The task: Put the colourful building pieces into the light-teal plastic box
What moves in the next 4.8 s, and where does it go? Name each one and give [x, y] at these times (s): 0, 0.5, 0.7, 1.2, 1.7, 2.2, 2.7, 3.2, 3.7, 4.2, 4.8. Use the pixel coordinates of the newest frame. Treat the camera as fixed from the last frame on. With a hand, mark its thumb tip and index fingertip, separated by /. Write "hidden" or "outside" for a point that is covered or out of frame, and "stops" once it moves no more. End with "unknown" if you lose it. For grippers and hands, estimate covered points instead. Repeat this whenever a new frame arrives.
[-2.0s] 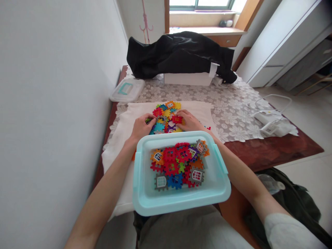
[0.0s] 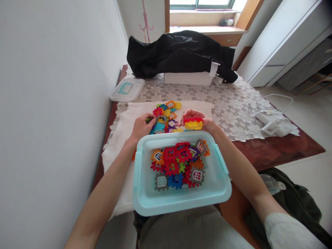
red and yellow building pieces: [193, 124] [192, 148] [191, 164] stops
purple window and lime green pieces: hidden hidden hidden hidden hidden hidden [149, 119] [149, 120] [149, 116] [149, 114] [167, 148]
bunch of grey, teal, red and green pieces: hidden hidden [193, 127] [193, 127] [194, 126] [185, 124] stops
left hand: [156, 119]/[157, 120] [156, 119]/[157, 119] [156, 119]/[157, 120] [156, 118]/[155, 117] [156, 118]/[155, 116] [157, 119]/[154, 112] [155, 117]/[153, 116] [149, 123]/[156, 118] [150, 117]/[149, 109] [152, 111]/[147, 108] [161, 125]/[165, 121]
right hand: [201, 121]/[181, 118] [213, 122]/[187, 133] [190, 106]/[181, 115] [192, 106]/[192, 108] [191, 127]/[191, 118] [184, 105]/[180, 109] [183, 106]/[182, 110] [183, 106]/[182, 111] stops

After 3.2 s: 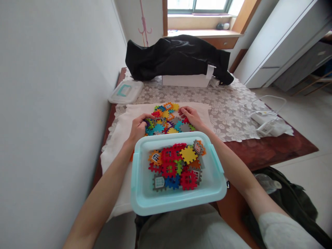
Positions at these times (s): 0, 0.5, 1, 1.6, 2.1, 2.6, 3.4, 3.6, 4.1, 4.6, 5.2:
purple window and lime green pieces: [147, 122] [147, 117] [146, 116] [163, 148] [155, 165] stops
yellow and lime building pieces: hidden hidden hidden hidden [147, 122] [143, 122] [139, 111] [150, 127] [161, 155] stops
left hand: [147, 124]/[154, 119] [148, 118]/[147, 111] [150, 113]/[145, 110] [158, 126]/[163, 122] [156, 121]/[153, 117] [149, 123]/[148, 113] [140, 112]/[136, 111] [149, 126]/[149, 124] [155, 123]/[149, 117] [153, 123]/[151, 121] [151, 129]/[151, 124]

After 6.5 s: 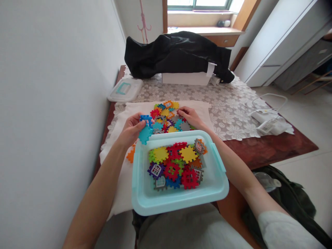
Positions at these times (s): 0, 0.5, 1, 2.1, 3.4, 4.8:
blue window and teal pieces: [146, 129] [146, 135] [155, 146] [161, 158] stops
teal squares with grey window piece: hidden hidden hidden [157, 129] [147, 118] [146, 127]
left hand: [147, 121]/[146, 121] [150, 127]/[151, 124] [153, 126]/[155, 132] [158, 125]/[154, 124] [151, 118]/[148, 114] [141, 129]/[139, 115]

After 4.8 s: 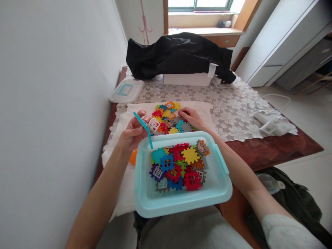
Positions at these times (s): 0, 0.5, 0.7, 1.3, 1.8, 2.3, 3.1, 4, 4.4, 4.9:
teal squares with grey window piece: [148, 128] [154, 128] [158, 128] [159, 129] [157, 132] [156, 130] [145, 114] [145, 114] [156, 133] [168, 168]
left hand: [144, 131]/[141, 116] [152, 133]/[153, 114] [156, 136]/[158, 119] [159, 136]/[155, 126] [154, 138]/[152, 128] [154, 131]/[153, 124] [149, 112]/[148, 111] [142, 106]/[151, 109] [157, 137]/[161, 133] [145, 120]/[149, 120]

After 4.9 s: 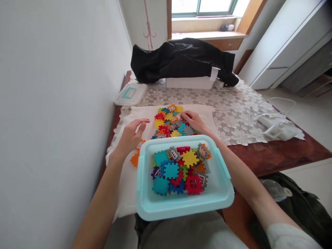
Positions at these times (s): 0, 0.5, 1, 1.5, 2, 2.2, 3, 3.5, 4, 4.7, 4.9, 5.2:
orange and yellow building pieces: [136, 156] [144, 141] [160, 132] [170, 119] [159, 126] [156, 126] [157, 126] [158, 127] [157, 129] [165, 124] stops
left hand: [147, 122]/[151, 122] [145, 171]/[144, 148] [158, 148]/[158, 130] [168, 123]/[168, 115] [161, 123]/[161, 122] [160, 122]/[159, 123] [158, 125]/[159, 121] [156, 130]/[162, 124] [163, 130]/[165, 127] [162, 124]/[164, 122] [166, 128]/[169, 124] [166, 129]/[169, 120]
right hand: [181, 114]/[181, 118] [181, 113]/[181, 118] [180, 114]/[180, 118] [179, 115]/[177, 116] [178, 117]/[176, 117] [178, 117]/[177, 117] [178, 116]/[177, 116] [180, 117]/[177, 117] [179, 117]/[177, 117] [166, 130]/[163, 122] [165, 130]/[165, 128] [167, 127]/[169, 127]

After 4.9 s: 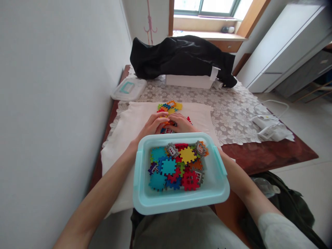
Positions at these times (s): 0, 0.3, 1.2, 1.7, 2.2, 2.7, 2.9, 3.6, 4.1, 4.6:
orange and yellow building pieces: [166, 123] [166, 121] [177, 111] [204, 135] [184, 159] stops
bunch of grey, teal, red and green pieces: [183, 127] [183, 127] [183, 127] [183, 127] [180, 127] [178, 126] [176, 127] [173, 127] stops
bunch of dark blue and red pieces: [163, 131] [161, 130] [157, 127] [155, 126] [157, 125] [158, 127] [157, 127] [158, 127] [155, 126] [155, 129]
left hand: [165, 125]/[168, 121] [165, 126]/[168, 117] [163, 127]/[161, 122] [159, 122]/[158, 122] [165, 127]/[162, 122] [162, 127]/[162, 122] [160, 124]/[160, 122] [163, 128]/[163, 121] [162, 126]/[155, 127] [156, 140]/[157, 127]
right hand: [163, 127]/[164, 125] [166, 124]/[168, 125] [177, 113]/[176, 113] [205, 138]/[196, 137] [204, 139]/[181, 135] [171, 127]/[169, 119] [170, 132]/[167, 123] [172, 128]/[167, 122] [171, 132]/[167, 123] [171, 132]/[167, 123]

